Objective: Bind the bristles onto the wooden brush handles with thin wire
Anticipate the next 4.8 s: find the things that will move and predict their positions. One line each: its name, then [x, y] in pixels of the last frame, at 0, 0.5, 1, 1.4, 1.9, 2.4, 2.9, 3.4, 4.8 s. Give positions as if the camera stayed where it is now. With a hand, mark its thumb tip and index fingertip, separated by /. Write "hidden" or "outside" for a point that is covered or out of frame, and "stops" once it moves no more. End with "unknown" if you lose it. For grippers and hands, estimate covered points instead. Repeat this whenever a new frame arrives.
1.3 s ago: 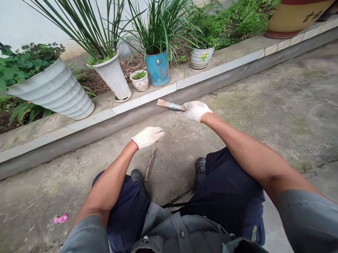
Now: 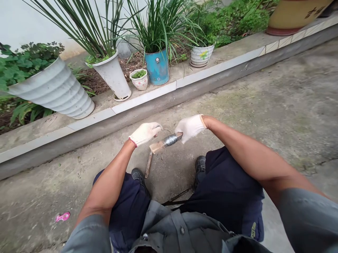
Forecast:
wooden stick wound with silver wire: [173, 139] [181, 114] [169, 120] [180, 121] [171, 114] [176, 143] [180, 114] [171, 112] [172, 131]
right hand: [184, 143]/[185, 139] [189, 119]/[188, 117] [174, 129]/[178, 126] [190, 126]/[187, 123] [175, 123]/[180, 121] [188, 145]/[188, 141] [188, 119]/[187, 117] [175, 120]/[180, 119] [179, 138]/[183, 134]

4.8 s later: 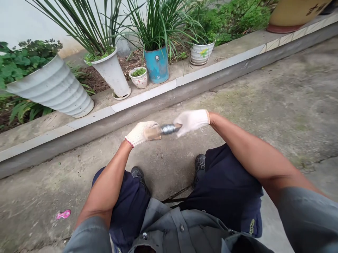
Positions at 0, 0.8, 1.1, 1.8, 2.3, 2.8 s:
wooden stick wound with silver wire: [171, 129] [169, 118] [175, 112] [174, 110] [171, 123] [180, 130]
right hand: [178, 136]/[182, 132] [174, 129]/[178, 126] [180, 120]/[182, 117] [178, 119]/[181, 116] [177, 134]/[180, 130] [189, 131]/[189, 130]

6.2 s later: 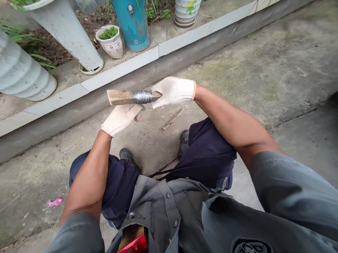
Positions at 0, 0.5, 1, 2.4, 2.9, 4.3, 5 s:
wooden stick wound with silver wire: [147, 96] [160, 93] [151, 102] [164, 105] [151, 84] [156, 82] [151, 94]
left hand: [141, 107]/[141, 118] [140, 109]/[143, 113] [143, 105]/[146, 119] [142, 108]/[145, 112] [147, 109]/[149, 117] [147, 110]/[150, 116] [145, 108]/[145, 118]
right hand: [153, 108]/[158, 101] [171, 96]/[170, 95] [159, 106]/[165, 102] [173, 104]/[174, 102] [159, 90]/[163, 87] [162, 86]/[164, 85] [160, 100]/[162, 98]

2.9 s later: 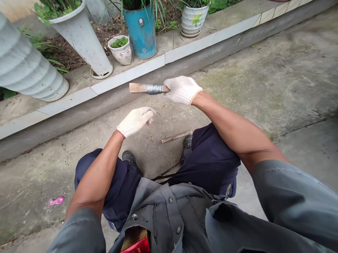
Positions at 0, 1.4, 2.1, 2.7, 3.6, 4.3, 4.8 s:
wooden stick wound with silver wire: [158, 89] [162, 88] [157, 99] [166, 115] [167, 118] [168, 108] [168, 103]
right hand: [165, 95]/[168, 92] [168, 91]/[170, 90] [165, 105]/[167, 103] [176, 115]/[176, 114] [178, 115]/[176, 115] [172, 105]/[174, 105] unknown

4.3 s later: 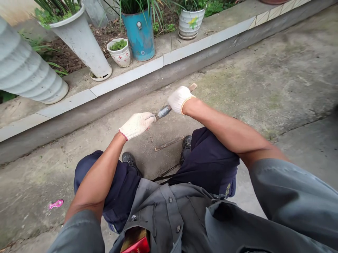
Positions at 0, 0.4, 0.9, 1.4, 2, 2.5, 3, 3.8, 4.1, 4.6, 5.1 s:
wooden stick wound with silver wire: [167, 109] [167, 104] [166, 98] [153, 116] [167, 116] [152, 102] [166, 130] [164, 120] [154, 126] [166, 111] [151, 104]

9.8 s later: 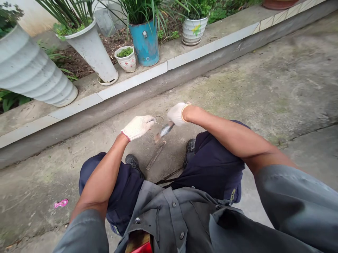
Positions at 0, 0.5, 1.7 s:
wooden stick wound with silver wire: [168, 128] [156, 112] [148, 121]
thin flat wooden stick: [156, 155] [156, 155] [173, 163]
left hand: [154, 122]/[155, 127] [159, 125]/[159, 133] [178, 162]/[176, 162]
right hand: [168, 124]/[173, 123] [166, 117]/[169, 115] [158, 123]/[159, 121]

